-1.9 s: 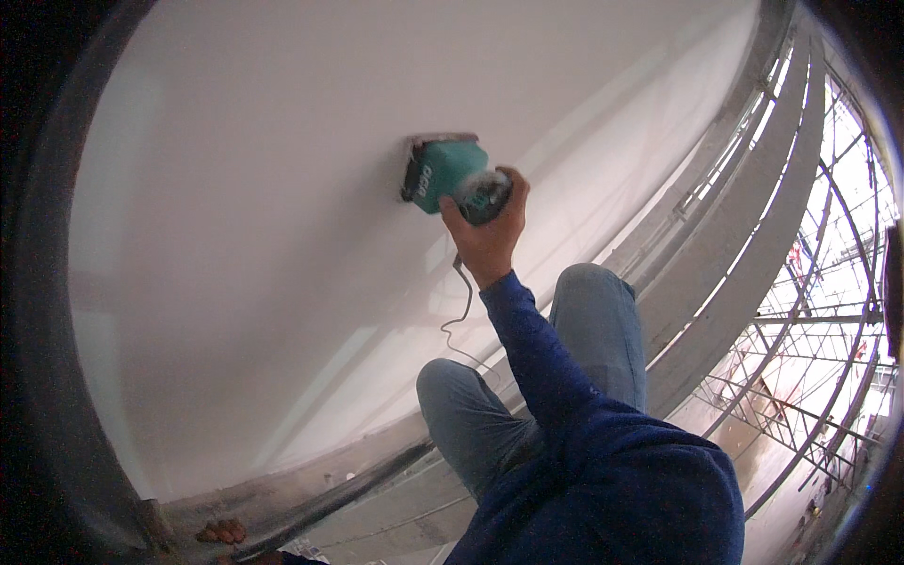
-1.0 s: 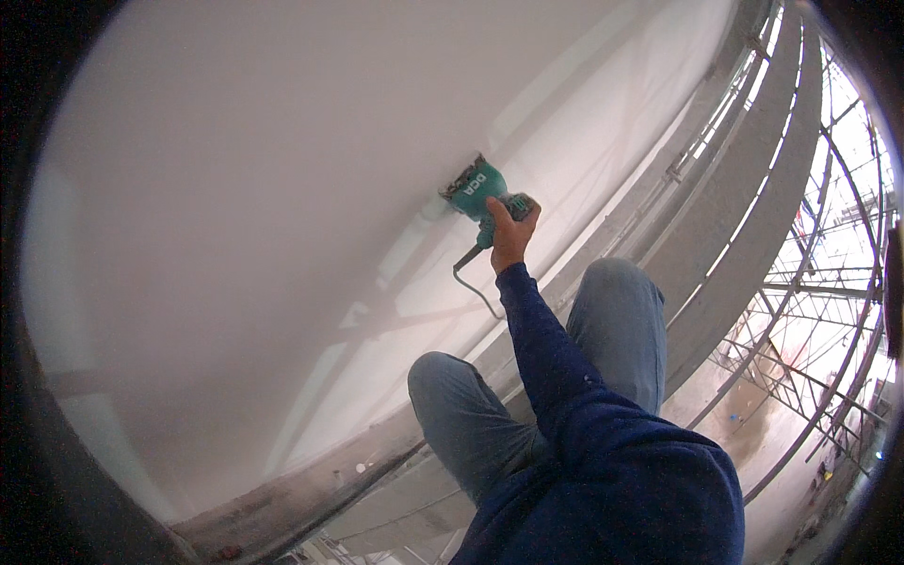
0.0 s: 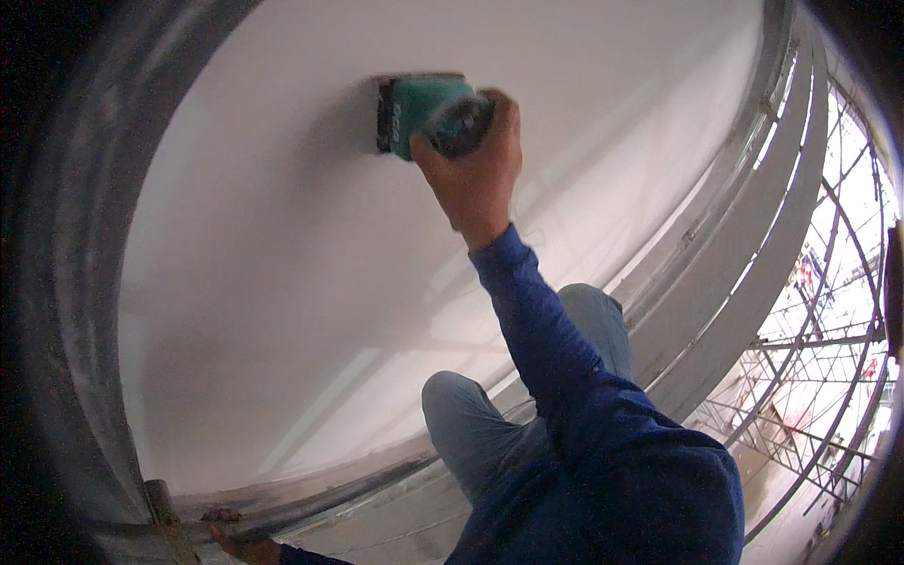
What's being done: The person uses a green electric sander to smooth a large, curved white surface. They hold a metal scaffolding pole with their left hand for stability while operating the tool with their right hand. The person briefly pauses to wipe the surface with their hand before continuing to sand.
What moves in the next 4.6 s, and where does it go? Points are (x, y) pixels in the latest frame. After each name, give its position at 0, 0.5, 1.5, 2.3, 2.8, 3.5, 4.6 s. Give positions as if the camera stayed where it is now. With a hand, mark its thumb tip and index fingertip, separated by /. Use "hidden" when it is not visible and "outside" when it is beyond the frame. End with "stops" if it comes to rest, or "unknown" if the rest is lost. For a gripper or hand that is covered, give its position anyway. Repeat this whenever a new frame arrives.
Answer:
green electric sander: (431, 116) (270, 95) (191, 156) outside outside outside (473, 64)
left hand: (212, 525)/(207, 514) (221, 523)/(210, 507) (227, 519)/(211, 502) (222, 514)/(214, 507) (224, 524)/(224, 519) (221, 530)/(228, 522) (215, 538)/(213, 521)
right hand: (423, 136)/(482, 100) (258, 130)/(299, 42) (190, 176)/(213, 86) outside outside outside (468, 78)/(521, 36)

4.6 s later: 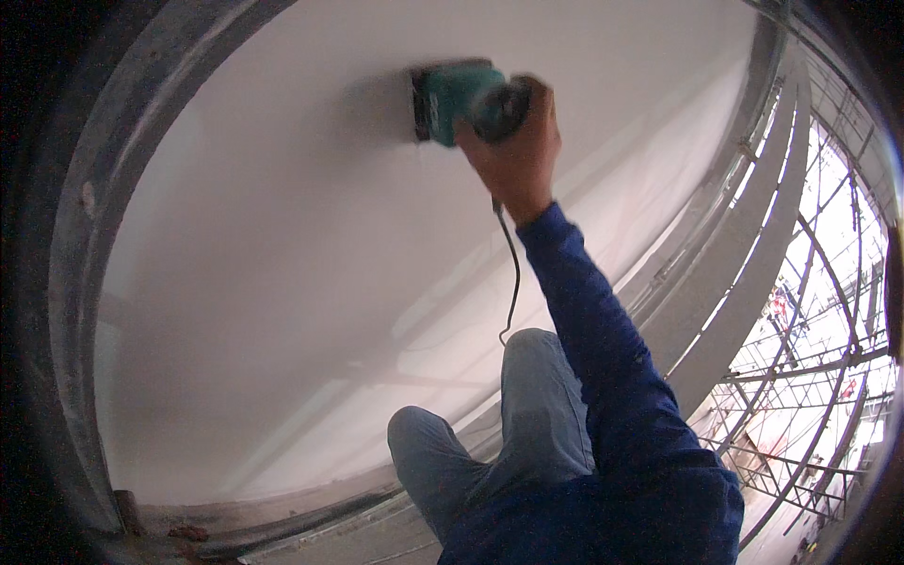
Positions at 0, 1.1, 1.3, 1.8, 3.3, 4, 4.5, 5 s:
green electric sander: (466, 103) (406, 17) (370, 34) (448, 140) (438, 37) (512, 215) (499, 214) (339, 56)
left hand: (183, 549)/(181, 532) (194, 544)/(188, 534) (196, 545)/(188, 535) (198, 544)/(190, 536) (185, 543)/(173, 537) (173, 540)/(162, 533) (171, 542)/(168, 531) (168, 543)/(172, 527)
right hand: (460, 117)/(514, 80) (414, 8)/outside (372, 28)/outside (449, 168)/(491, 120) (435, 49)/(494, 9) (513, 224)/(546, 213) (499, 223)/(535, 215) (345, 83)/(406, 19)

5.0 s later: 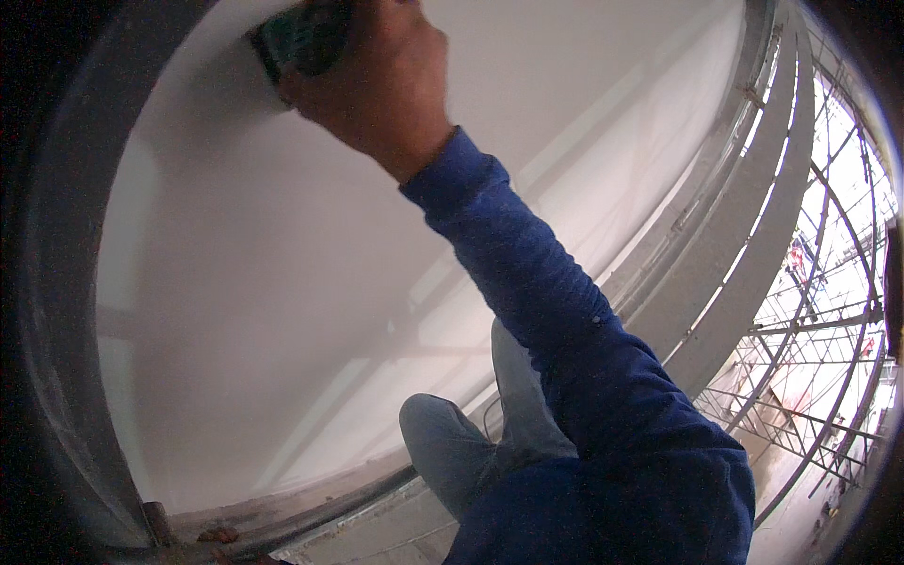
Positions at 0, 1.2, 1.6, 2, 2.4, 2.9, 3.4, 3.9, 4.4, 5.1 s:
green electric sander: (301, 41) (515, 239) (493, 159) (338, 48) (412, 145) (495, 230) (472, 233) (377, 71) (314, 134) (481, 261)
left hand: (206, 550)/(209, 533) (181, 543)/(178, 530) (187, 545)/(183, 528) (194, 545)/(189, 529) (188, 546)/(183, 529) (163, 554)/(167, 536) (169, 535)/(173, 528) (181, 544)/(183, 526) (182, 547)/(183, 531) (164, 536)/(162, 517)
right hand: (313, 66)/outside (527, 238)/(539, 243) (491, 172)/(532, 158) (373, 65)/(412, 0) (403, 179)/(455, 131) (503, 232)/(523, 235) (479, 239)/(503, 237) (365, 96)/(423, 35) (312, 187)/(347, 112) (493, 261)/(504, 266)

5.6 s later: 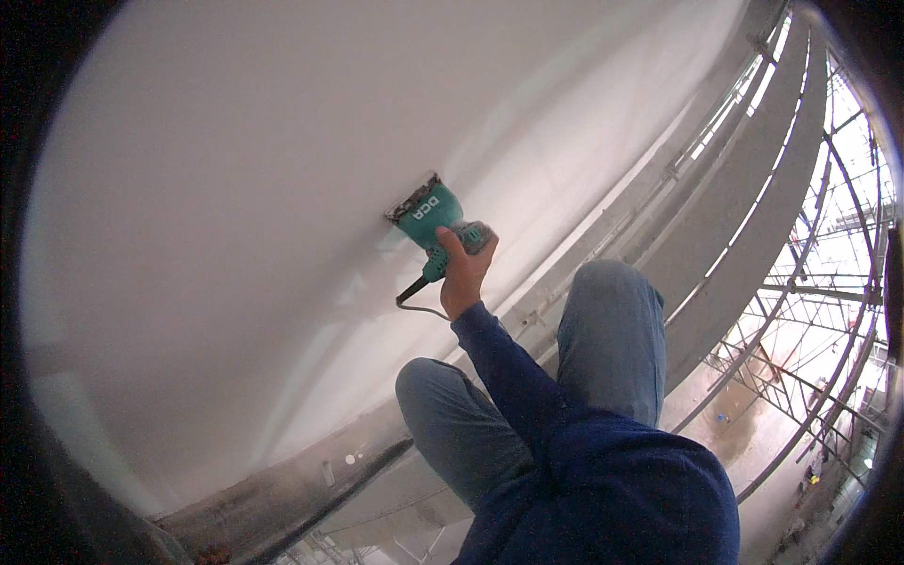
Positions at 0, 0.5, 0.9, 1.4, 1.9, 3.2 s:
green electric sander: (436, 223) (338, 57) outside outside outside (477, 54)
left hand: outside/(191, 558) outside/(238, 553) (255, 564)/(258, 542) outside/(255, 547) (246, 558)/(237, 550) (258, 492)/(250, 477)
right hand: (444, 233)/(472, 225) (333, 94)/(415, 1) unknown

